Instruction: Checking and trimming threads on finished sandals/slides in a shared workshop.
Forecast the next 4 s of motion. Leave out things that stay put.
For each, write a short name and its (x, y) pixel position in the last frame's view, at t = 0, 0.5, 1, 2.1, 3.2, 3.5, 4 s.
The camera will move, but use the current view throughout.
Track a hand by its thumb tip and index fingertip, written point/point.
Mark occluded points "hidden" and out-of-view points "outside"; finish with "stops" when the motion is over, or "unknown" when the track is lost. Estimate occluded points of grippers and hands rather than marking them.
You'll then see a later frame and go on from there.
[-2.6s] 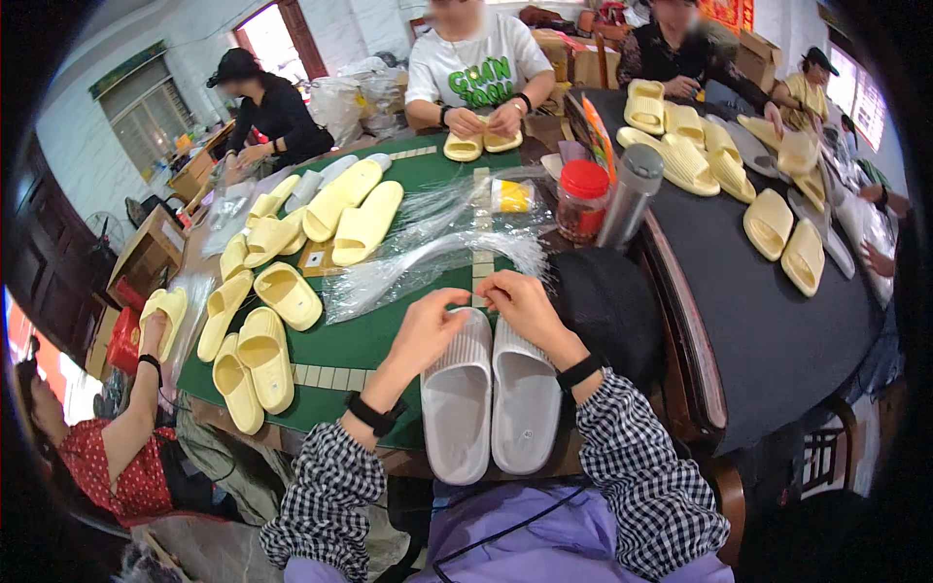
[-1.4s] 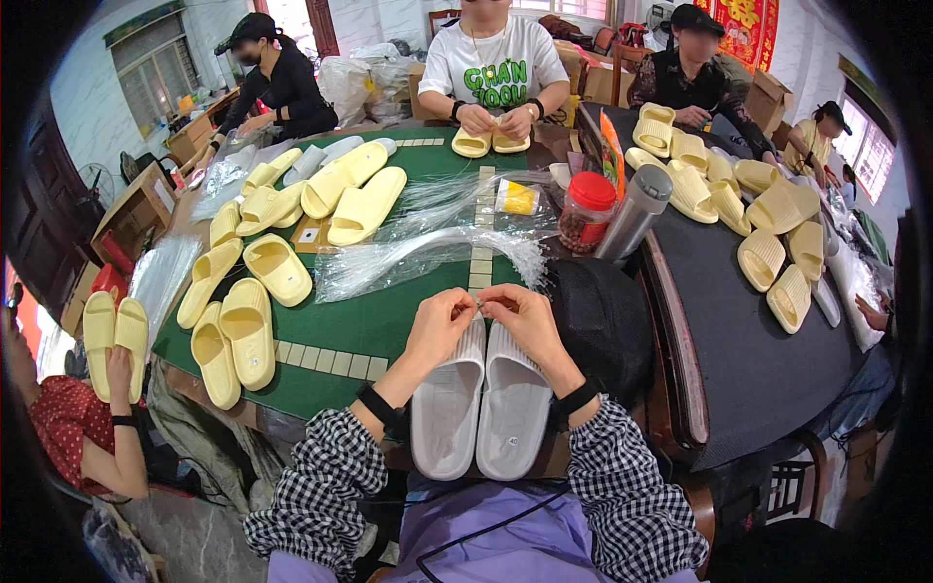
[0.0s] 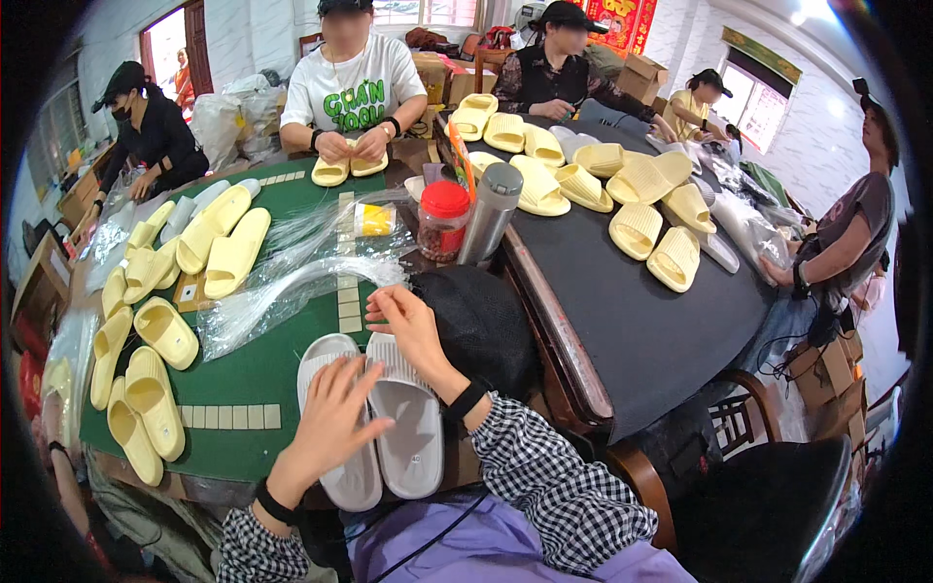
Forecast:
grey slide sandal, left foot: (338, 423) (338, 423) (334, 424) (109, 386) stops
grey slide sandal, right foot: (404, 415) (404, 415) (403, 411) (157, 377) stops
yellow slide sandal, left foot: (636, 230) (636, 230) (636, 230) (602, 283) (333, 435) (306, 426) (323, 411)
yellow slide sandal, right foot: (674, 258) (674, 258) (674, 258) (656, 309) (384, 405) (392, 405) (380, 401)
left hand: (385, 419)/(375, 368) (384, 417)/(384, 367) (387, 433)/(389, 385) (147, 373)/(136, 350) (312, 430)/(279, 384) (281, 413)/(290, 364) (304, 405)/(299, 356)
right hand: (379, 296)/(371, 300) (737, 112)/(714, 93) (702, 242)/(706, 242) (687, 285)/(674, 281) (387, 383)/(370, 350) (402, 374)/(384, 346) (373, 372)/(378, 341)

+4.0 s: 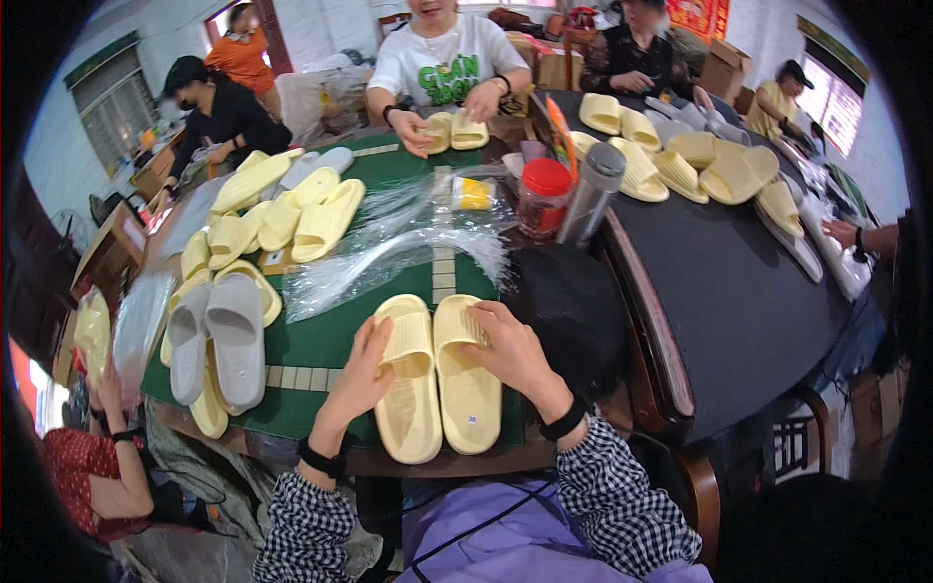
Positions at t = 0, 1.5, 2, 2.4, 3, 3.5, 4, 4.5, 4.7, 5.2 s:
yellow slide sandal, left foot: (407, 379) (427, 390) stops
yellow slide sandal, right foot: (468, 373) (499, 376) stops
yellow-slide-length clear plastic loop tie: hidden (455, 337) (479, 410) (482, 441) (470, 421) (472, 429) (473, 433) (477, 434) (475, 421) (474, 376)
left hand: (388, 371)/(389, 323) (415, 375)/(410, 371) (449, 483)/(435, 486) (465, 487)/(449, 492) (418, 452)/(412, 454) (416, 480)/(405, 477) (412, 486)/(404, 482) (408, 482)/(403, 474) (423, 457)/(415, 453) (443, 422)/(430, 422)
right hand: (464, 344)/(473, 313) (503, 298)/(473, 310) (504, 307)/(492, 311) (480, 363)/(475, 368) (511, 367)/(487, 354) (531, 331)/(512, 327) (528, 330)/(509, 324) (528, 330)/(512, 327) (524, 332)/(508, 329) (530, 301)/(520, 297)

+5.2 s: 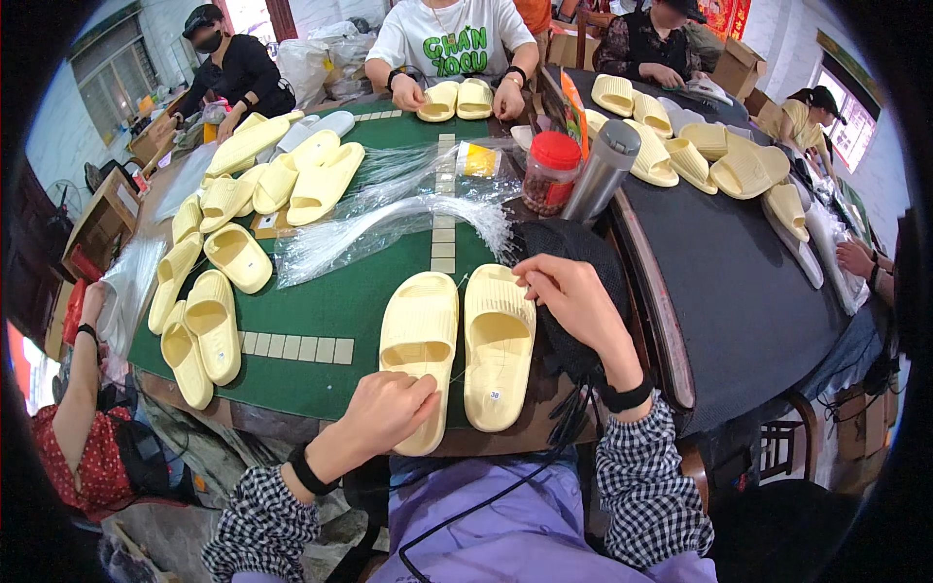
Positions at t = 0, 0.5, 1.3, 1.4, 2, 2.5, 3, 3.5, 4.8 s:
yellow-slide-length clear plastic loop tie: (469, 350) (469, 307) (447, 307) (448, 307) (440, 278) (449, 273) (443, 277) (440, 274) (434, 275)
left hand: (435, 397)/(421, 397) (456, 371)/(441, 373) (458, 366)/(442, 366) (458, 366)/(441, 366) (428, 286)/(428, 272) (438, 277)/(440, 280) (441, 281)/(441, 280) (432, 284)/(434, 283) (425, 283)/(424, 280)
right hand: (532, 274)/(521, 270) (498, 253)/(500, 252) (441, 283)/(437, 277) (440, 283)/(438, 279) (450, 279)/(455, 273) (462, 264)/(455, 259) (455, 274)/(447, 268) (450, 272)/(447, 266) (443, 273)/(446, 267)

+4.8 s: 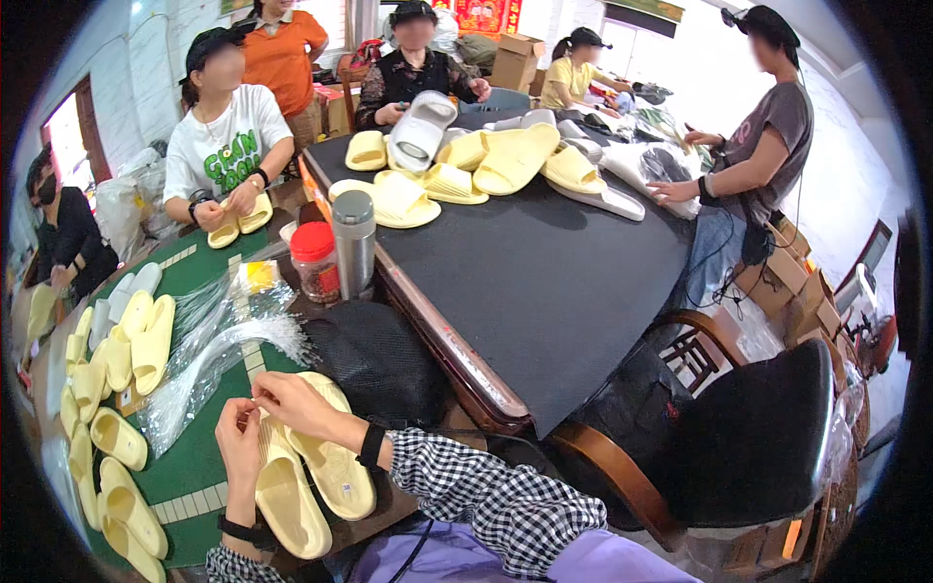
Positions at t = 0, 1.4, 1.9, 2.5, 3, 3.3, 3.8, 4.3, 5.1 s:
yellow slide sandal, left foot: (286, 488) (286, 488) (286, 488) (281, 480) (186, 478) (74, 490) (75, 475) stops
yellow slide sandal, right foot: (329, 452) (329, 452) (329, 452) (324, 442) (218, 442) (91, 462) (102, 447) stops
yellow slide sandal, left foot: (354, 194) (354, 194) (354, 194) (354, 194) (354, 194) (354, 194) (354, 194) (354, 194) (404, 187)
yellow slide sandal, right foot: (402, 201) (402, 201) (402, 201) (402, 201) (402, 201) (402, 201) (402, 201) (402, 201) (423, 148)
thin clear plastic loop tie: hidden hidden hidden hidden hidden hidden (297, 350) (449, 248) hidden
left hand: (254, 411)/(253, 409) (250, 420)/(246, 416) (305, 500)/(296, 476) (345, 491)/(320, 454) (240, 492)/(215, 460) (109, 492)/(92, 471) (211, 476)/(203, 443) (248, 454)/(241, 424) (259, 460)/(252, 428)
right hand: (260, 399)/(260, 393) (250, 408)/(247, 417) (293, 374)/(281, 357) (338, 363)/(347, 337) (394, 329)/(408, 290) (346, 363)/(340, 344) (332, 350)/(327, 349) (508, 137)/(499, 138) (484, 170)/(485, 160)

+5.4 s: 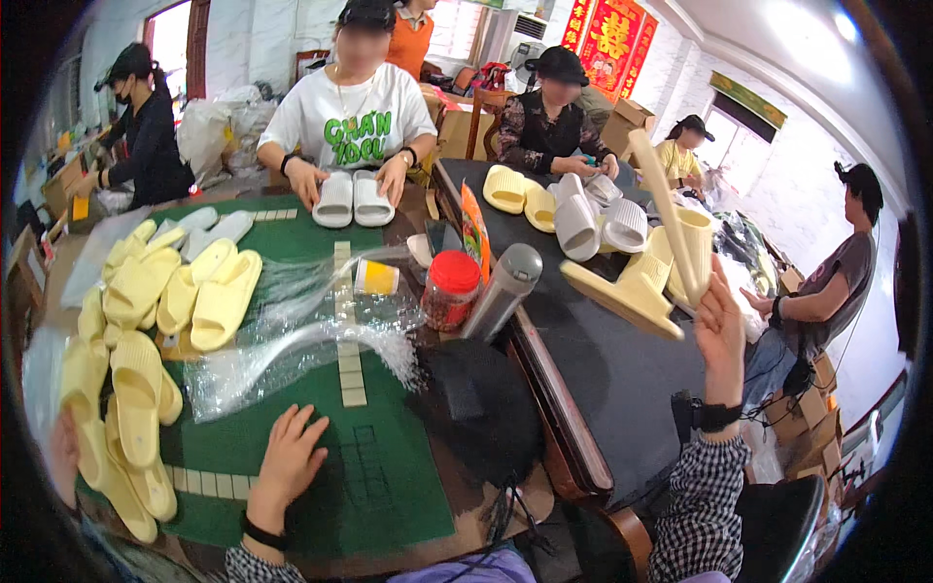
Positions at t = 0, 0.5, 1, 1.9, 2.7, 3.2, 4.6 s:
yellow slide sandal, left foot: (624, 296) (487, 499) (368, 423) (310, 486) (348, 482) (352, 499) (352, 499)
yellow slide sandal, right foot: (674, 226) (514, 405) (360, 518) (391, 487) (416, 472) stops
thin clear plastic loop tie: hidden hidden hidden (356, 414) (413, 456) (380, 496) (415, 548)
left hand: (323, 453)/(325, 423) (303, 446)/(304, 413) (345, 473)/(328, 419) (281, 477)/(269, 437) (317, 484)/(300, 449) (339, 478)/(320, 444) outside/(427, 581)
right hand: (714, 278)/(710, 257) (704, 378)/(662, 352) (422, 440)/(415, 438) (415, 418)/(407, 399) (469, 447)/(462, 456) (482, 500)/(473, 505) (445, 469)/(436, 469)

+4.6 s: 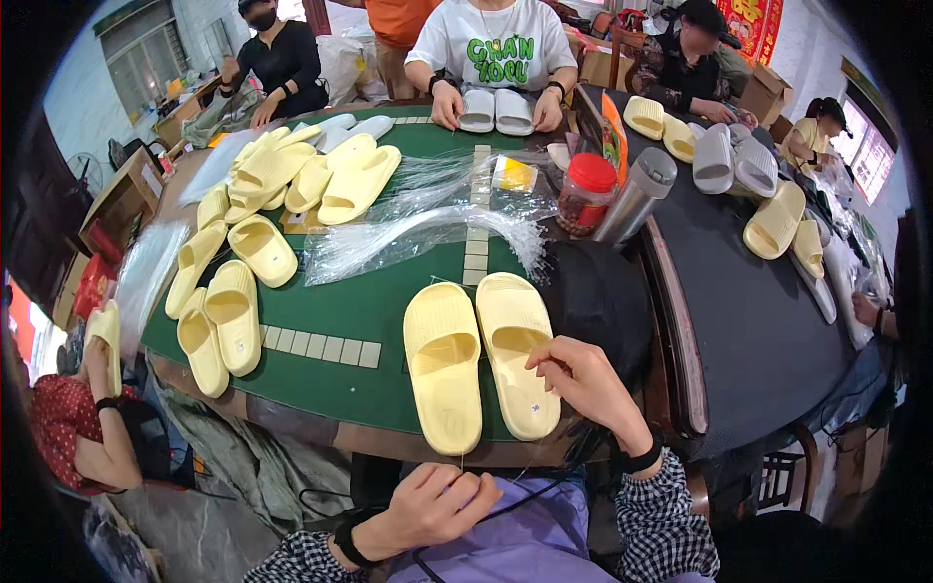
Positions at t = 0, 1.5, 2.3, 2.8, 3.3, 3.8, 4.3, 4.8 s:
yellow slide sandal, right foot: (518, 354) (518, 354) (500, 378) (507, 382) stops
thin clear plastic loop tie: (488, 445) (483, 333) (482, 313) (489, 304) (478, 285) (464, 297) (473, 284) (474, 278)
left hand: (487, 491)/(486, 485) (480, 362)/(462, 359) (480, 367)/(450, 376) (481, 366)/(455, 346) (487, 366)/(464, 347) (489, 364)/(466, 340) (467, 365)/(454, 355) (472, 289)/(479, 277)
right hand: (547, 365)/(537, 364) (534, 300)/(533, 286) (547, 309)/(548, 310) (521, 299)/(519, 289) (488, 278)/(476, 262) (468, 288)/(465, 289) (489, 267)/(485, 266) (491, 275)/(485, 273)

